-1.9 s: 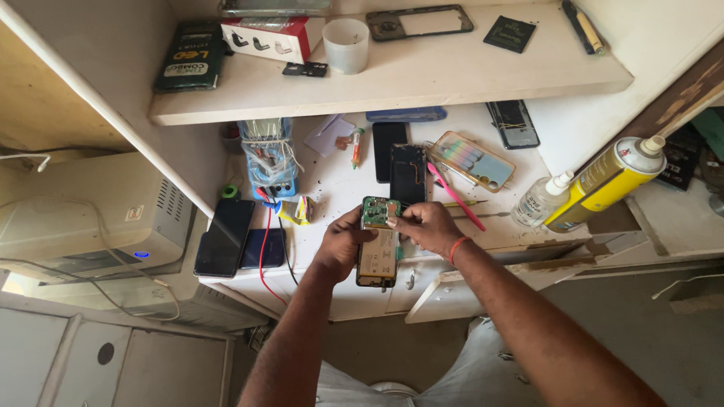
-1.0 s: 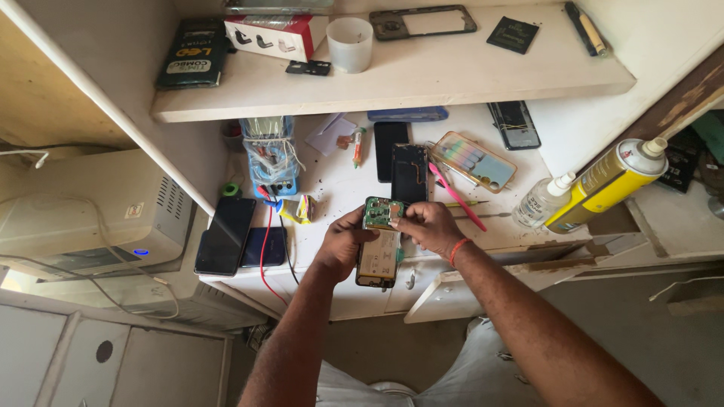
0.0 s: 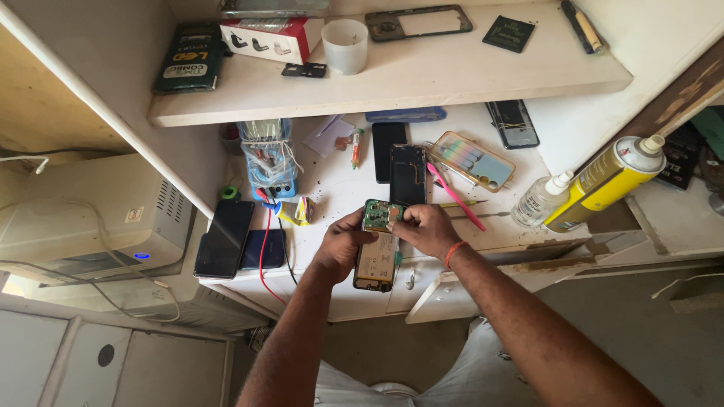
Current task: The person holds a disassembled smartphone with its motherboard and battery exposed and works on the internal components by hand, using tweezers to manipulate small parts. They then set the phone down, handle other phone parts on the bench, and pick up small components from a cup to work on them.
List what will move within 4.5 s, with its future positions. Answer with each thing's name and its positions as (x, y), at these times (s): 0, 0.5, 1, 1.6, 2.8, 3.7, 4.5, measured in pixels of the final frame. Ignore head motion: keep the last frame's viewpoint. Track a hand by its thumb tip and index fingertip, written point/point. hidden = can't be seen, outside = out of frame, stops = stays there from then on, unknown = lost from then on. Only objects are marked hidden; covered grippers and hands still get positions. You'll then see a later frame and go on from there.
right hand: (392, 228)/(407, 233) (392, 227)/(407, 234) (389, 227)/(404, 234) (390, 227)/(403, 234) (389, 231)/(394, 223) (386, 216)/(396, 215) (399, 214)/(401, 209)

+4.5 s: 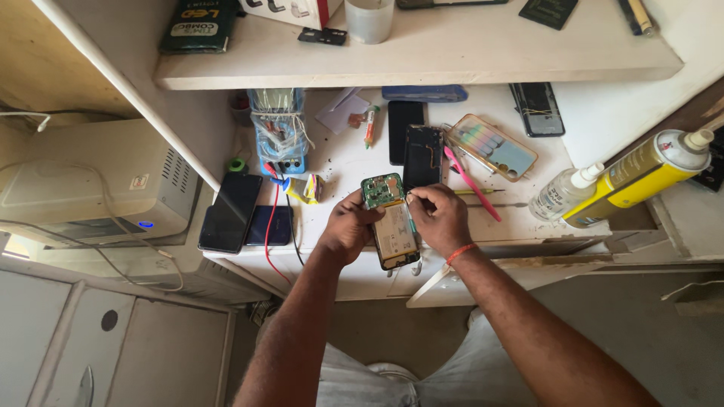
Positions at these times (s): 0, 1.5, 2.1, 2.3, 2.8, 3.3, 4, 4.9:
right hand: (411, 197)/(413, 193) (400, 215)/(396, 203) (399, 214)/(397, 209) (398, 213)/(398, 208) (401, 221)/(409, 221) (399, 217)/(396, 206) (396, 197)/(400, 187) (397, 201)/(405, 181)

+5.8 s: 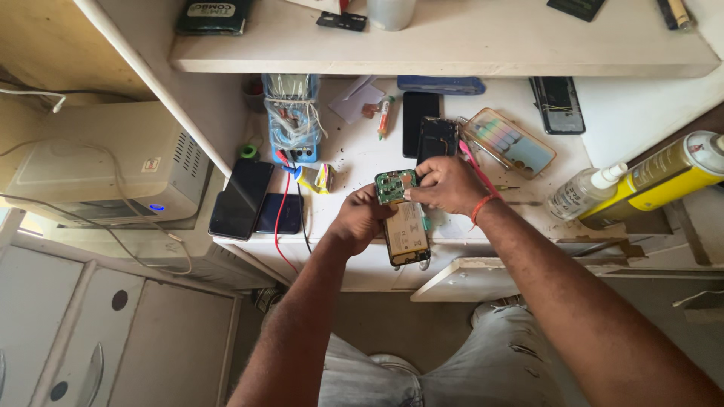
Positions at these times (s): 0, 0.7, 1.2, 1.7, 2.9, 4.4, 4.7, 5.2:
opened smartphone with exposed green motherboard and battery: (403, 217) (402, 214) (403, 206) (404, 206) (396, 206) (418, 181) (472, 190) (519, 219)
metal tweezers: hidden hidden hidden hidden (473, 191) (560, 194) (637, 236) (682, 265)
left hand: (395, 209)/(399, 192) (395, 205)/(394, 185) (389, 187)/(394, 188) (390, 193)/(396, 190) (383, 187)/(384, 188) (389, 162)/(399, 141) (434, 164)/(447, 127) (497, 192)/(529, 149)
right hand: (410, 194)/(417, 179) (411, 191)/(416, 175) (419, 191)/(415, 185) (416, 180)/(419, 178) (479, 177)/(478, 166) (533, 183)/(522, 187) (597, 222)/(608, 202) (623, 235)/(644, 209)

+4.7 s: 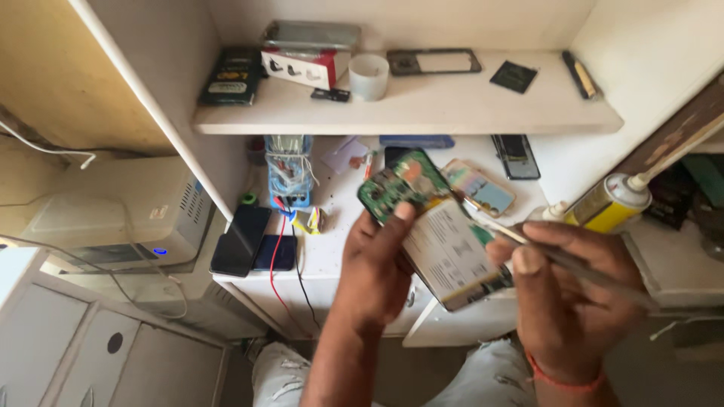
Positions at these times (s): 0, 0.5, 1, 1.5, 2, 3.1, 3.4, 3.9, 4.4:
opened smartphone with exposed green motherboard and battery: (437, 230) (469, 250) stops
metal tweezers: (560, 261) (586, 280) (579, 284) (586, 284) (576, 288) (574, 287) (573, 285) (576, 284) (597, 287)
left hand: (404, 209)/(415, 180) (449, 229)/(473, 195) (453, 228)/(481, 202) (453, 228)/(482, 201) (453, 228)/(478, 202) (449, 232)/(472, 205) (451, 233)/(472, 209) (451, 232)/(474, 201) (449, 226)/(476, 194)
right hand: (529, 251)/(538, 236) (543, 259)/(557, 239) (532, 264)/(550, 238) (535, 268)/(551, 238) (525, 267)/(547, 244) (507, 294)/(512, 273) (525, 273)/(540, 246) (528, 269)/(543, 248) (563, 260)/(568, 242)

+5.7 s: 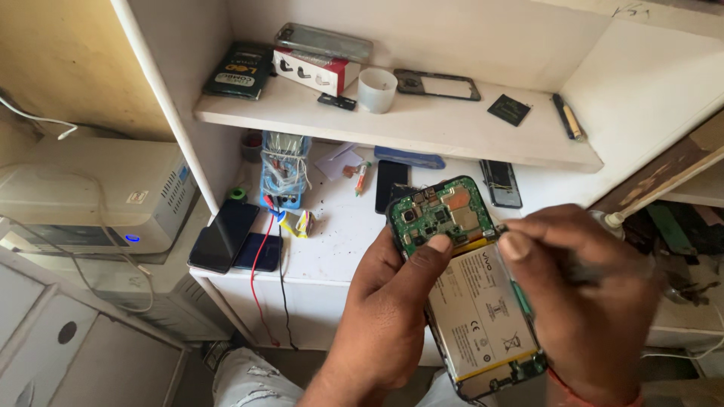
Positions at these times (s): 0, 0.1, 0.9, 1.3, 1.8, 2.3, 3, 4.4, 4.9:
opened smartphone with exposed green motherboard and battery: (466, 287) (463, 286) (453, 284) (455, 286) (459, 281) (461, 282) (463, 288) (445, 283) (446, 284)
metal tweezers: (577, 258) (549, 315) (497, 310) (499, 323) (511, 323) (508, 326) (534, 329) hidden hidden
left hand: (438, 242)/(456, 214) (438, 245)/(458, 218) (407, 238)/(440, 241) (415, 228)/(444, 247) (421, 228)/(454, 232) (425, 232)/(454, 236) (431, 235)/(459, 246) (426, 225)/(453, 231) (432, 227)/(462, 229)
right hand: (513, 242)/(514, 230) (492, 253)/(502, 234) (469, 260)/(466, 234) (475, 268)/(471, 237) (484, 270)/(480, 238) (483, 275)/(477, 244) (495, 291)/(479, 252) (471, 254)/(469, 211) (468, 258)/(471, 217)

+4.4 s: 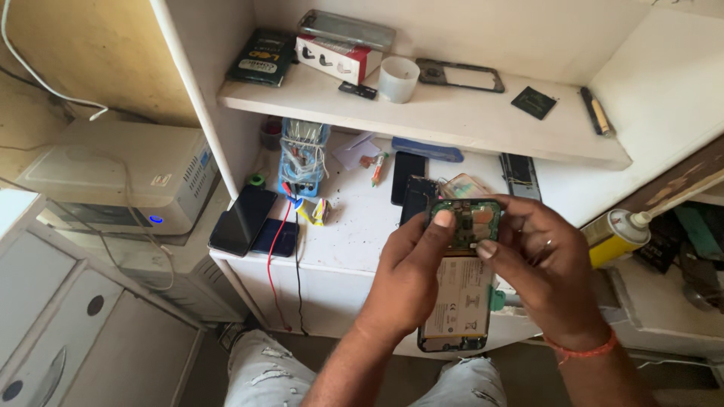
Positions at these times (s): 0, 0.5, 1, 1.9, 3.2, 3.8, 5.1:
opened smartphone with exposed green motherboard and battery: (459, 275) (460, 276) (451, 276) (438, 270) (406, 282) (402, 285) (399, 272)
left hand: (443, 216)/(470, 224) (449, 219)/(479, 222) (445, 219)/(475, 223) (416, 220)/(439, 228) (368, 253)/(395, 251) (384, 266)/(388, 265) (370, 246)/(385, 245)
right hand: (487, 247)/(486, 204) (484, 251)/(489, 210) (477, 250)/(477, 226) (452, 247)/(446, 231) (427, 278)/(424, 290) (427, 289)/(425, 301) (441, 267)/(429, 287)

